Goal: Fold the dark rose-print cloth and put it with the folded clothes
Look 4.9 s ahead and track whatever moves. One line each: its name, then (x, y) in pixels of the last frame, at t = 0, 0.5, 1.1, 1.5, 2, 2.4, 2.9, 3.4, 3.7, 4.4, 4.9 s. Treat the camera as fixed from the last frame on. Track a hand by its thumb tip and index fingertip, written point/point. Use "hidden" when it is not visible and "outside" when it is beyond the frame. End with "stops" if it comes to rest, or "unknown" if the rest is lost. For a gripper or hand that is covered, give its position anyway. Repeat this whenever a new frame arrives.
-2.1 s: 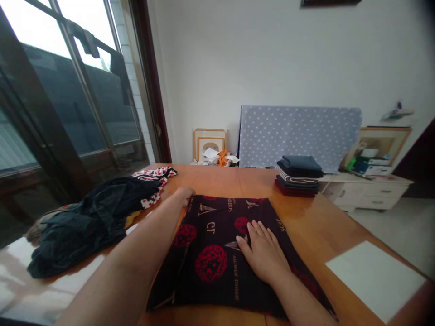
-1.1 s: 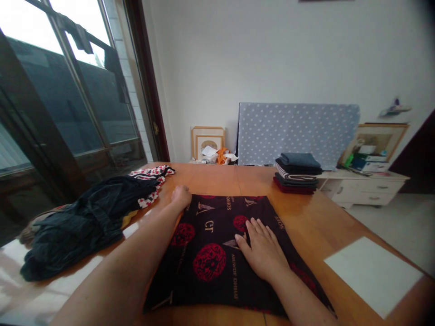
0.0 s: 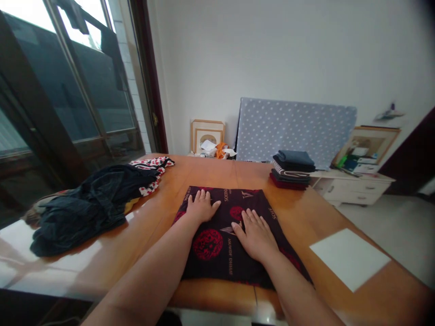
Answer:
right hand: (235, 224)/(243, 212) (250, 231)/(261, 218) (217, 197)/(226, 188) (228, 201)/(236, 193) (252, 199)/(263, 194) (242, 189)/(251, 187) (227, 194)/(235, 189) (242, 192)/(254, 190) (243, 192)/(255, 189) (238, 194)/(248, 189) (231, 199)/(237, 190)

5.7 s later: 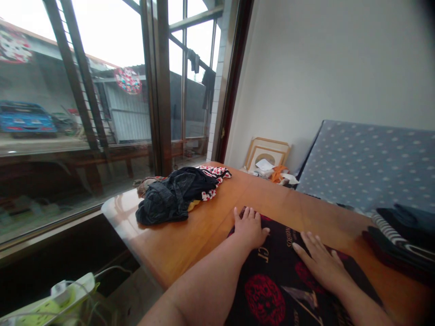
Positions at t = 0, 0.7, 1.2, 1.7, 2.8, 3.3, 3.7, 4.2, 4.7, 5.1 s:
right hand: (299, 249)/(302, 236) (300, 246)/(308, 236) (301, 247)/(308, 237) (307, 251)/(309, 240) (351, 303)/(361, 288) outside/(371, 319) outside/(346, 319) outside/(315, 309) outside/(272, 300) (266, 321)/(268, 278)

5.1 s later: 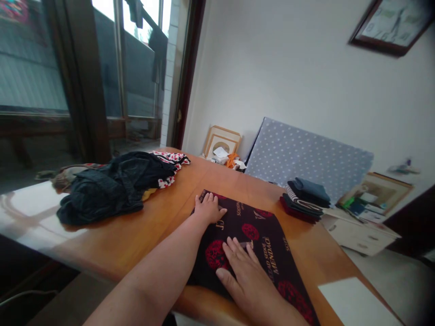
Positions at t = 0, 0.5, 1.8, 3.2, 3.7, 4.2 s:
left hand: (228, 209)/(220, 198) (229, 210)/(219, 198) (212, 211)/(210, 211) (214, 265)/(208, 233) (192, 284)/(193, 261) outside
right hand: (222, 271)/(223, 242) (248, 244)/(246, 232) (250, 236)/(255, 226) (259, 253)/(262, 240) (254, 304)/(257, 267) outside

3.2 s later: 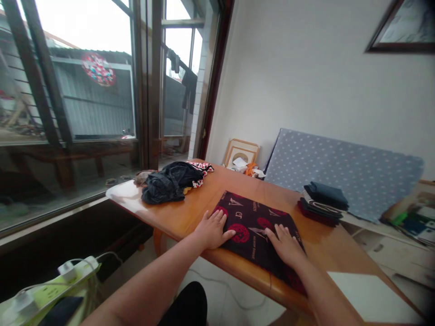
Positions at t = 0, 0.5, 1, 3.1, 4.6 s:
black smartphone: (63, 312) (63, 312) (63, 312) outside (126, 295)
left hand: (234, 234)/(229, 216) (220, 236)/(220, 227) outside/(97, 322) outside outside/(118, 299)
right hand: (269, 234)/(273, 228) (261, 259)/(266, 241) (208, 316)/(211, 322) outside (119, 300)/(116, 303)

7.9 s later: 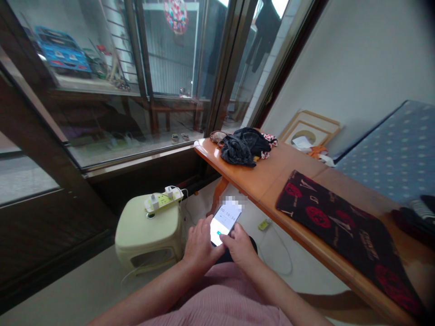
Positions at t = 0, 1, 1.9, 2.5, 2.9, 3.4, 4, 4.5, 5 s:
black smartphone: (225, 223) (225, 223) (233, 231) (227, 228) (227, 227) (227, 228) (220, 228) (210, 227) (183, 222)
left hand: (220, 240)/(214, 218) (222, 242)/(216, 219) (223, 248)/(222, 225) (222, 245)/(218, 222) (222, 245)/(218, 222) (222, 246)/(218, 224) (221, 248)/(216, 237) (215, 244)/(210, 242) (187, 236)/(179, 233)
right hand: (220, 235)/(224, 225) (226, 228)/(227, 226) (243, 214)/(244, 217) (234, 229)/(231, 228) (230, 231)/(231, 228) (233, 233)/(230, 231) (227, 238)/(225, 225) (230, 237)/(232, 228) (232, 240)/(234, 232)

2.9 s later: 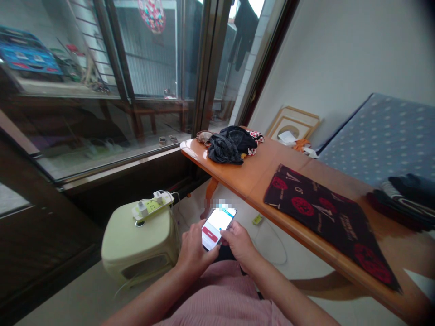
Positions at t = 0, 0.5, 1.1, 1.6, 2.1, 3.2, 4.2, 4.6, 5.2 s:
black smartphone: (217, 226) (218, 228) (212, 228) (202, 228) (174, 227) (157, 229) stops
left hand: (214, 245)/(208, 222) (214, 246)/(209, 225) (213, 248)/(208, 238) (208, 245)/(203, 243) (179, 241)/(171, 238) (159, 244)/(147, 241) (157, 244)/(145, 240) (158, 245)/(145, 242) (156, 244)/(143, 236)
right hand: (220, 230)/(222, 227) (223, 232)/(221, 230) (217, 237)/(216, 225) (221, 236)/(224, 227) (224, 239)/(226, 231) (227, 242)/(227, 236) (227, 243)/(226, 238) (227, 244)/(227, 240) (228, 246)/(227, 242)

